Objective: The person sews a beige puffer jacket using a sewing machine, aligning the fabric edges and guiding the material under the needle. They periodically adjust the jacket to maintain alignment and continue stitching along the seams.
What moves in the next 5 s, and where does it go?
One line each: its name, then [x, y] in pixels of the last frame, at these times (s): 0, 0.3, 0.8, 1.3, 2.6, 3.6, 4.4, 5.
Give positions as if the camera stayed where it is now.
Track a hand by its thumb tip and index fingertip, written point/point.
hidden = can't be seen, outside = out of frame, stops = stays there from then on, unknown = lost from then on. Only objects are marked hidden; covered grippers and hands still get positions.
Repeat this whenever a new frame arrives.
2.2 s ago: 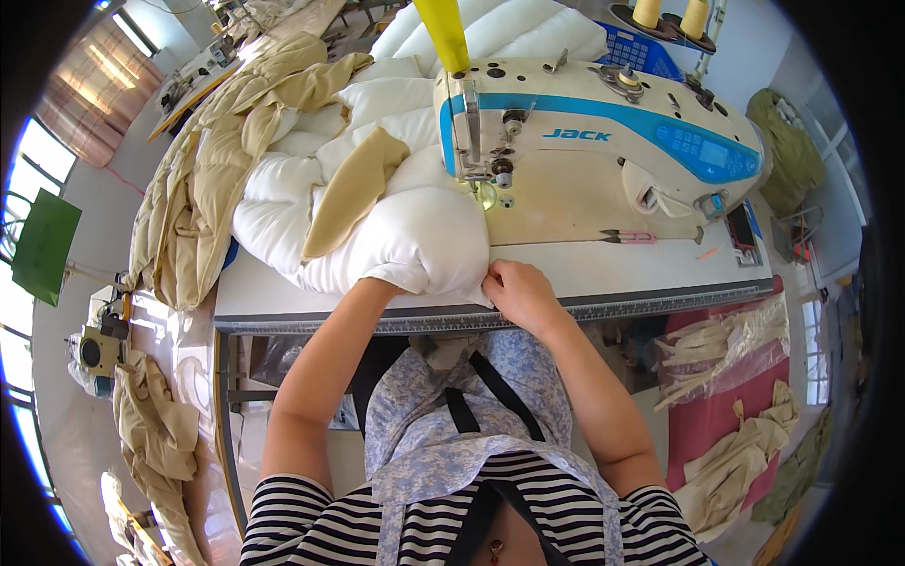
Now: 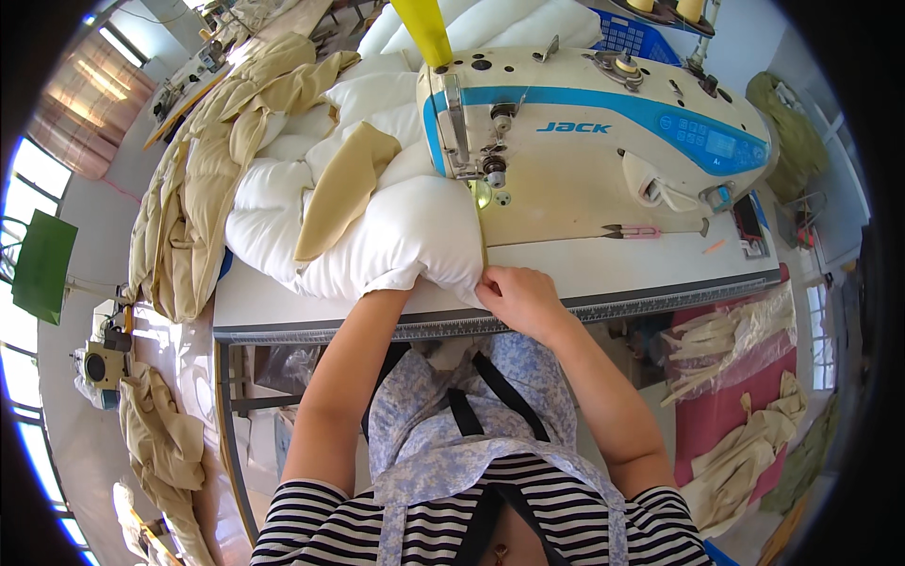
left hand: [455, 231]/[439, 196] [454, 222]/[439, 189] [453, 238]/[439, 204] [453, 237]/[440, 204] [447, 228]/[435, 196] [442, 230]/[431, 199] [437, 228]/[426, 197] [433, 226]/[423, 196]
right hand: [476, 290]/[487, 293] [464, 297]/[472, 294] [467, 294]/[478, 289] [470, 292]/[482, 292] [474, 269]/[483, 279] [472, 273]/[486, 283] stops

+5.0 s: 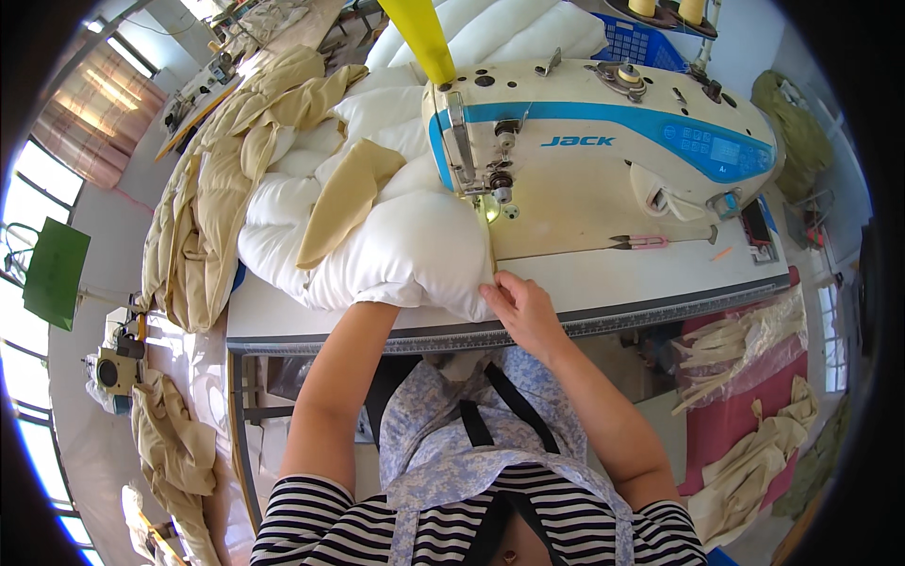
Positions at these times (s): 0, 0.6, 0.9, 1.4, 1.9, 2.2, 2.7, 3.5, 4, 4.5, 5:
left hand: [443, 239]/[433, 210] [441, 245]/[432, 216] [442, 246]/[433, 218] [449, 245]/[440, 217] [451, 249]/[442, 221] [452, 251]/[443, 224] [449, 249]/[441, 223] [446, 253]/[438, 227] [437, 261]/[430, 237] [439, 258]/[432, 234] [450, 251]/[444, 229]

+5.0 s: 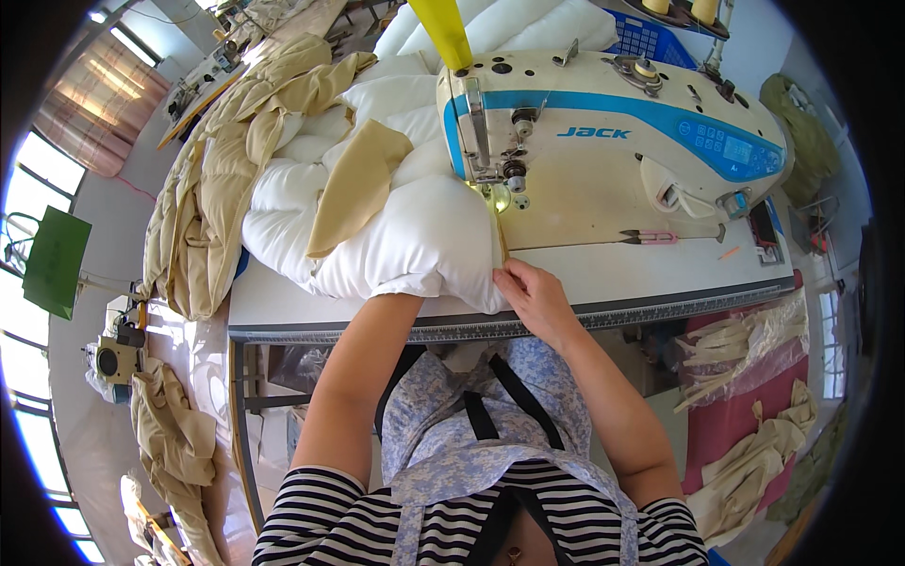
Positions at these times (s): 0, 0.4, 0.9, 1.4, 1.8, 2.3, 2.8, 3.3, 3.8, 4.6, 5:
left hand: [458, 241]/[452, 218] [453, 229]/[448, 208] [419, 233]/[414, 212] [423, 253]/[419, 231] unknown
right hand: [493, 274]/[503, 285] [492, 275]/[503, 286] [493, 277]/[504, 288] [495, 275]/[506, 286] [496, 277]/[506, 286] [490, 282]/[504, 290] [485, 287]/[502, 294] [484, 291]/[500, 295] [480, 299]/[487, 293] [492, 301]/[498, 297] [490, 296]/[497, 291]

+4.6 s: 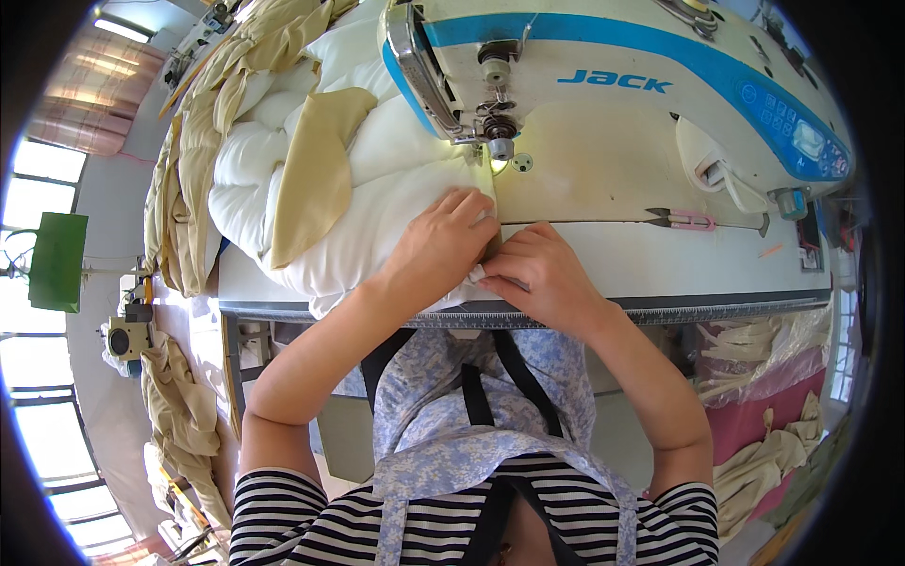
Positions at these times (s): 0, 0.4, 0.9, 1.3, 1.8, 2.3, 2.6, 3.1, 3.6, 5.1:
left hand: [477, 249]/[483, 235] [478, 237]/[483, 225] [400, 215]/[411, 192] [477, 255]/[467, 230] [478, 238]/[469, 227] [448, 220]/[444, 212] [442, 217]/[439, 213] [446, 217]/[438, 210] [464, 236]/[474, 214] [451, 199]/[472, 172]
right hand: [485, 284]/[492, 279] [483, 277]/[492, 271] [473, 262]/[484, 250] [487, 247]/[491, 235] [489, 233]/[489, 218] [469, 236]/[480, 223] [467, 222]/[476, 212] [472, 212]/[466, 192] [507, 228]/[499, 218] [519, 196]/[504, 184]

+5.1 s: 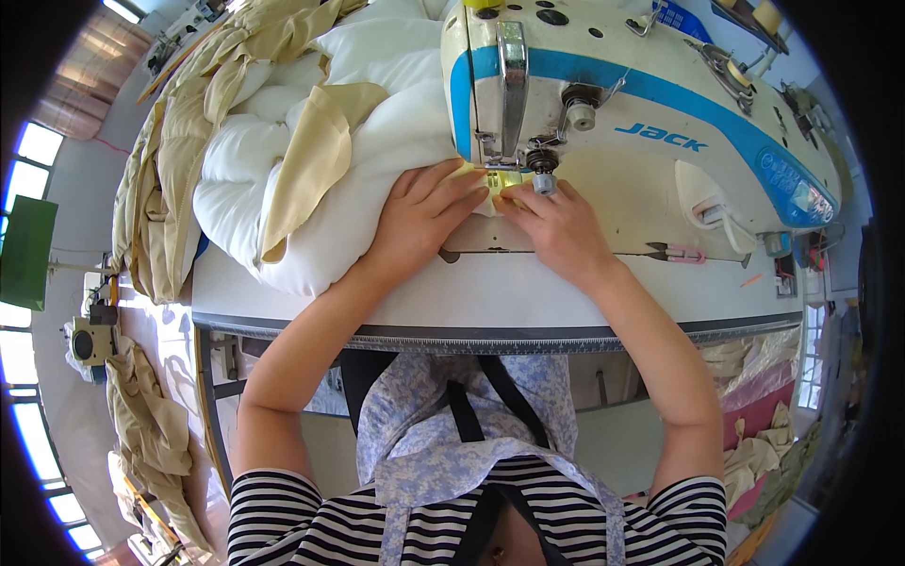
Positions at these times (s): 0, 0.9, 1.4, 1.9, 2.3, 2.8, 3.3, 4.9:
beige puffer jacket with white padded lining: [311, 153] [314, 140] [296, 131] [246, 170] [213, 252] [238, 296] [156, 315] [205, 381]
left hand: [456, 219]/[481, 193] [453, 184]/[473, 169] [466, 178]/[485, 165] [373, 220]/[347, 180] [256, 357]/[190, 321] [285, 370]/[272, 348] [71, 335]/[61, 317] [249, 194]/[268, 147]
right hand: [525, 221]/[510, 207] [532, 211]/[510, 193] [562, 201]/[544, 198] [513, 243]/[481, 207] [297, 318]/[283, 313] [208, 289]/[209, 276] [301, 443]/[324, 436] [293, 269]/[310, 252]

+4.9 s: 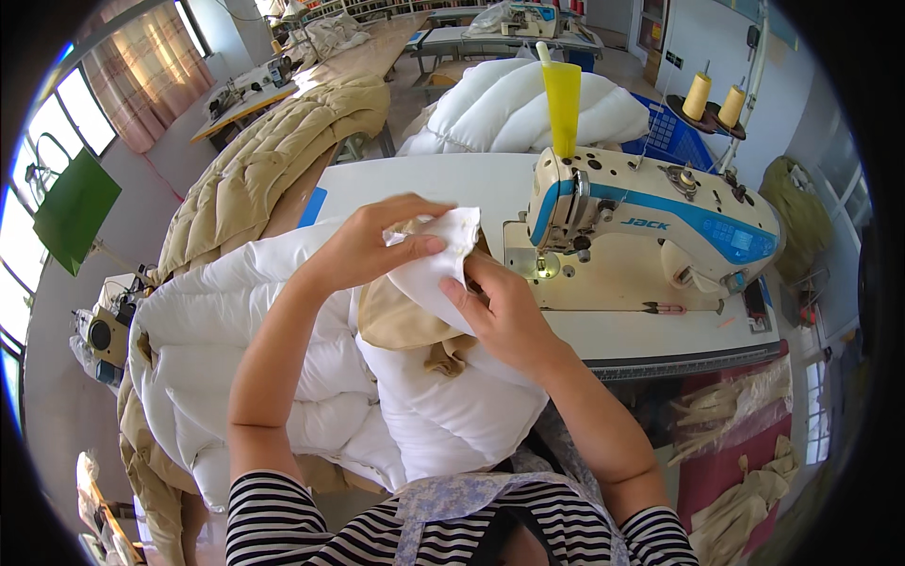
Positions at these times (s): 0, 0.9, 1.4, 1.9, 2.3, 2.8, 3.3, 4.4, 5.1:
beige puffer jacket with white padded lining: [332, 361] [322, 320] [354, 365] [364, 368] [358, 365] [347, 364] [346, 364] [374, 361] [372, 360]
left hand: [426, 231]/[432, 208] outside [462, 181]/[442, 176] [487, 237]/[480, 243] [490, 217]/[482, 215] [519, 274]/[523, 247] [518, 270]/[526, 253] [506, 244]/[509, 234] [512, 246]/[509, 235]
right hand: [454, 280]/[457, 276] [608, 358]/[581, 350] [465, 385]/[473, 367] [519, 321]/[528, 285] [527, 275]/[522, 267] [532, 274]/[533, 264] [534, 275]/[539, 264] [538, 269]/[547, 266] [533, 268]/[544, 260]

